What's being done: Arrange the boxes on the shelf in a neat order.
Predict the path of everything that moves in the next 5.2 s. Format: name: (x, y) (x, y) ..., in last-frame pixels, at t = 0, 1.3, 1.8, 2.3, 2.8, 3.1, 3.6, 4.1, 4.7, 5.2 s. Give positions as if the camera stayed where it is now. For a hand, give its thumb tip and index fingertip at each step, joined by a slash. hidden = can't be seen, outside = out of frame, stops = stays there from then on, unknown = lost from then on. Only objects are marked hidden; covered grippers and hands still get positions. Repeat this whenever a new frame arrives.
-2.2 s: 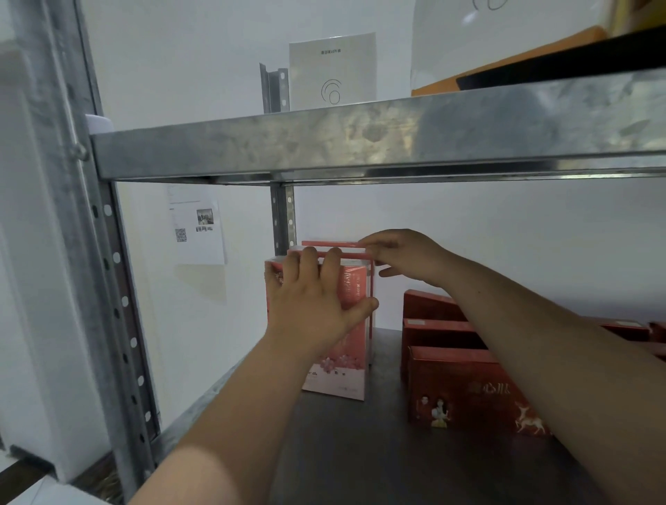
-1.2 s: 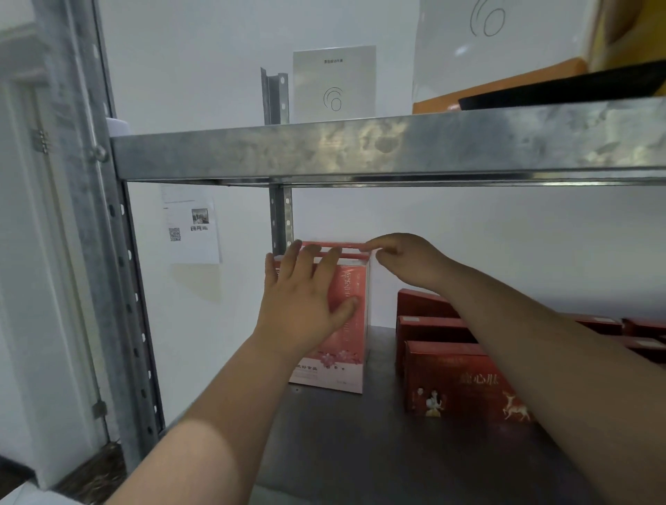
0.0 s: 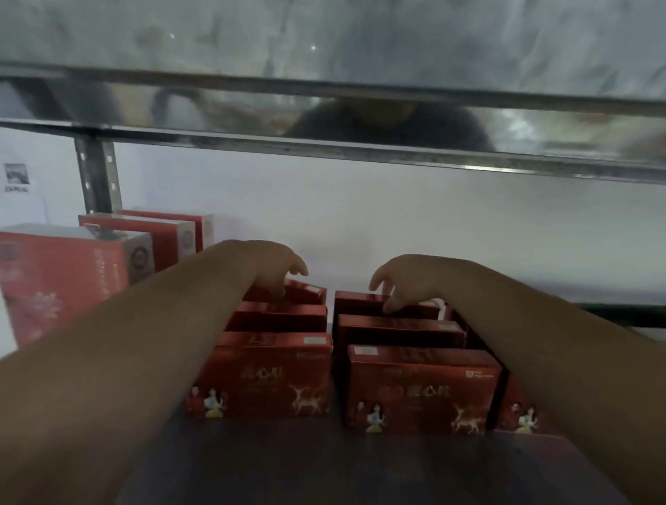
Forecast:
red deer box: (286, 297) (275, 294) (274, 294) (262, 291) stops
red deer box: (276, 321) (276, 321) (276, 321) (276, 321) (268, 316) (266, 315) (265, 314) (266, 312) (250, 304) (250, 304)
red deer box: (260, 377) (260, 377) (260, 377) (260, 377) (260, 377) (260, 377) (260, 377) (260, 377) (260, 377) (243, 365)
red deer box: (385, 306) (374, 304) (368, 303) (349, 301) stops
red deer box: (400, 333) (400, 333) (400, 333) (400, 333) (373, 322) (370, 321) (369, 321) (369, 321) (366, 322) (370, 314)
red deer box: (421, 390) (421, 390) (421, 390) (421, 390) (421, 390) (421, 390) (421, 390) (421, 390) (421, 390) (397, 378)
left hand: (276, 291)/(305, 272) (271, 286)/(287, 279) (271, 286)/(286, 278) (300, 284)/(297, 275) (261, 308)/(277, 295) (256, 303)/(272, 291) (258, 309)/(272, 290) (261, 306)/(275, 287) (278, 291)/(287, 265) (274, 362)/(295, 320)
right hand: (385, 310)/(371, 288) (373, 304)/(360, 289) (368, 302)/(356, 287) (359, 306)/(358, 293) (361, 325)/(355, 311) (357, 318)/(351, 303) (356, 315)/(348, 294) (357, 316)/(348, 294) (351, 315)/(353, 290) (338, 376)/(338, 318)

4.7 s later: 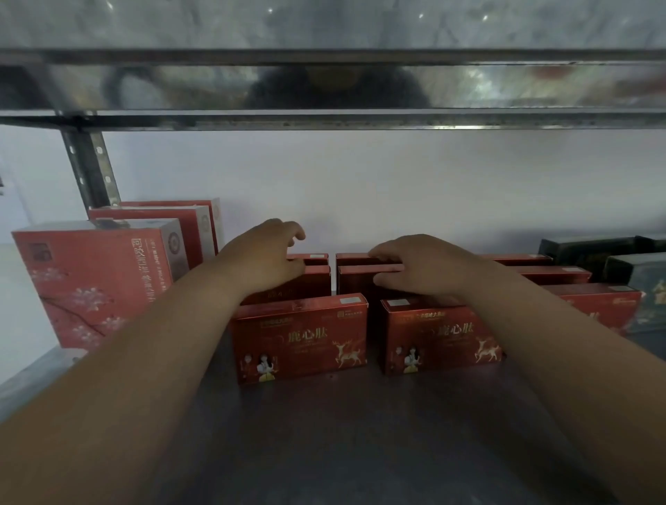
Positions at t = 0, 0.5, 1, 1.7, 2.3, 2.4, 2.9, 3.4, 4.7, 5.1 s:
red deer box: (301, 339) (288, 330) (269, 326) stops
red deer box: (443, 335) (419, 327) (405, 320) stops
red deer box: (510, 260) (510, 260) (510, 260) (510, 260) (510, 260) (510, 260) (510, 260) (510, 260) (485, 265) (484, 264)
left hand: (303, 263)/(305, 238) (313, 325)/(326, 286) (300, 338)/(304, 282) (300, 334)/(303, 278) (299, 332)/(303, 279) (299, 332)/(303, 279) (296, 334)/(300, 281) (371, 376)/(381, 360) (533, 398)/(538, 378) (536, 398)/(538, 379)
right hand: (375, 276)/(370, 254) (373, 329)/(362, 281) (363, 338)/(364, 277) (365, 334)/(367, 274) (365, 334)/(367, 274) (365, 335)/(368, 275) (365, 335)/(369, 275) (410, 313)/(405, 279) (482, 263)/(470, 256) (480, 262)/(468, 257)

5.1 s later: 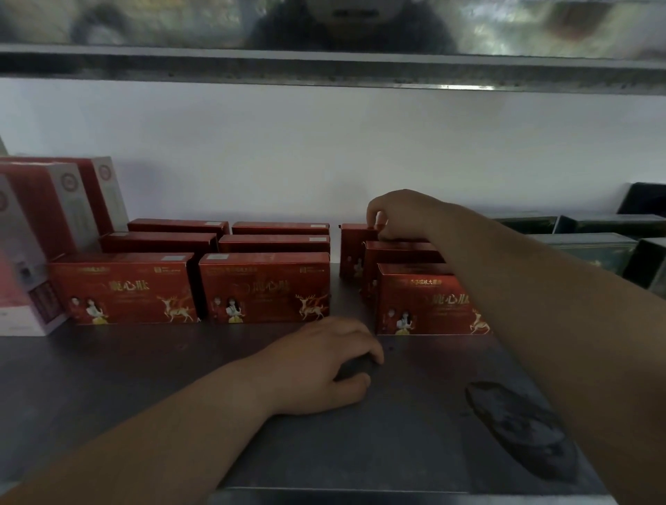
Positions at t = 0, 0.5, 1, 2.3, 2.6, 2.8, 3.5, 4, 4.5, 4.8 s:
red deer box: (411, 255) (411, 255) (416, 251) (396, 246) (395, 245) (395, 245) (395, 246) (396, 246) (402, 247) (412, 242)
red deer box: (435, 301) (435, 301) (430, 297) (404, 289) (406, 289) (405, 290) (405, 290) (406, 289) (404, 288) (398, 289)
left hand: (372, 376)/(386, 358) (368, 364)/(384, 344) (397, 296)/(419, 264) (390, 310)/(418, 268) (395, 307)/(419, 266) (393, 310)/(418, 269) (390, 315)/(416, 273) (385, 316)/(413, 276) (376, 317)/(406, 274) (376, 319)/(405, 274)
right hand: (385, 235)/(372, 230) (383, 224)/(375, 219) (428, 253)/(408, 240) (406, 245)/(386, 236) (392, 220)/(383, 224) (387, 225)/(378, 234) (385, 246)/(370, 235) (392, 244)/(377, 236) (409, 238)/(397, 240) (440, 248)/(426, 236)

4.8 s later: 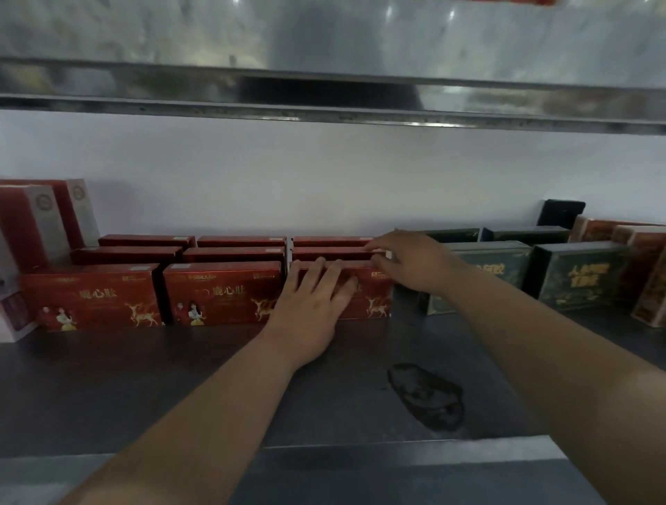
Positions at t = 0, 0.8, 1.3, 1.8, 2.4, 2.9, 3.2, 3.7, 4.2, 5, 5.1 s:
red deer box: (340, 291) (363, 289) stops
dark green box: (477, 276) (477, 276) (477, 276) (477, 276) (477, 276) (481, 276) (466, 278) (452, 278) stops
dark green box: (578, 276) (578, 276) (578, 276) (578, 276) (578, 276) (572, 277) (551, 277) (546, 278) (539, 277) stops
left hand: (322, 317)/(346, 278) (437, 228)/(432, 207) (427, 239)/(424, 228) (420, 240)/(421, 230) (412, 238)/(416, 230) (521, 259)/(506, 234) (492, 265)/(495, 236) (471, 272)/(478, 236) (483, 280)/(477, 239) stops
right hand: (373, 255)/(364, 246) (523, 225)/(510, 219) (526, 240)/(509, 227) (515, 237)/(503, 227) (515, 238)/(502, 227) (552, 246)/(531, 233) (547, 274)/(526, 246) (536, 277)/(533, 241) (526, 281)/(530, 242) stops

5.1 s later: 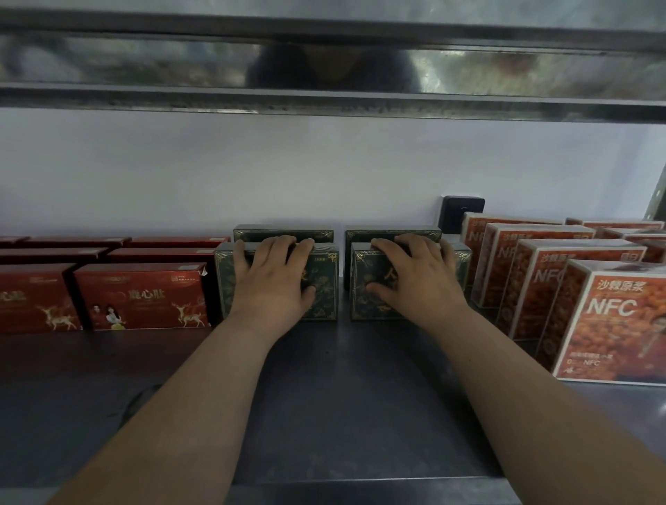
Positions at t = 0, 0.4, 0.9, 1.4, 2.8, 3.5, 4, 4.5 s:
orange NFC box: (504, 222) (504, 222) (504, 222) (504, 222) (530, 219) (532, 217) (548, 216) (591, 215)
orange NFC box: (615, 225) (615, 225) (615, 225) (615, 225) (617, 227) (607, 224) (617, 222) (639, 218)
left hand: (313, 283)/(306, 237) (312, 285)/(306, 238) (338, 297)/(340, 286) (484, 368)/(473, 359) (497, 224)/(499, 228) (485, 223)/(491, 225) (489, 223)/(495, 224) (507, 212)/(504, 196)
right hand: (368, 285)/(379, 240) (367, 286)/(378, 240) (394, 307)/(394, 271) (552, 287)/(529, 267) (626, 235)/(599, 225) (596, 231)/(576, 220) (596, 231)/(576, 220) (611, 224)/(584, 206)

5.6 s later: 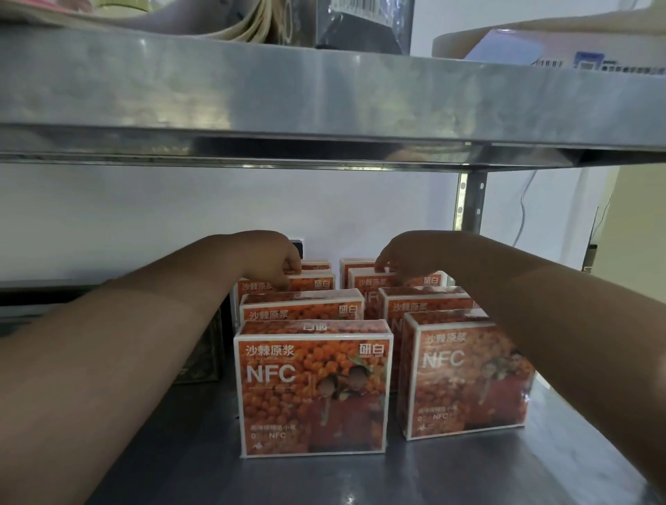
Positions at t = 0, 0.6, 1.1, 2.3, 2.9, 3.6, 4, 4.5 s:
orange NFC box: (287, 283) (289, 283) (308, 294) stops
orange NFC box: (302, 308) (302, 308) (302, 308) (288, 305) (287, 297) stops
orange NFC box: (313, 392) (313, 392) (313, 392) (313, 392) (313, 392) (301, 381) (290, 375) (290, 377)
orange NFC box: (429, 303) (429, 303) (437, 303) (408, 300) (414, 300) stops
orange NFC box: (468, 375) (468, 375) (468, 375) (468, 375) (468, 375) (429, 361) (427, 360) (424, 355)
left hand: (290, 284)/(301, 269) (291, 285)/(301, 270) (331, 275)/(331, 268) (297, 309)/(307, 285) (342, 284)/(338, 256) (325, 379)/(317, 292) (279, 411)/(226, 345) (271, 413)/(251, 375)
right hand: (395, 282)/(377, 271) (391, 279)/(373, 270) (406, 284)/(394, 278) (399, 298)/(378, 280) (421, 294)/(412, 268) (402, 365)/(408, 297) (455, 374)/(494, 324) (450, 388)/(474, 351)

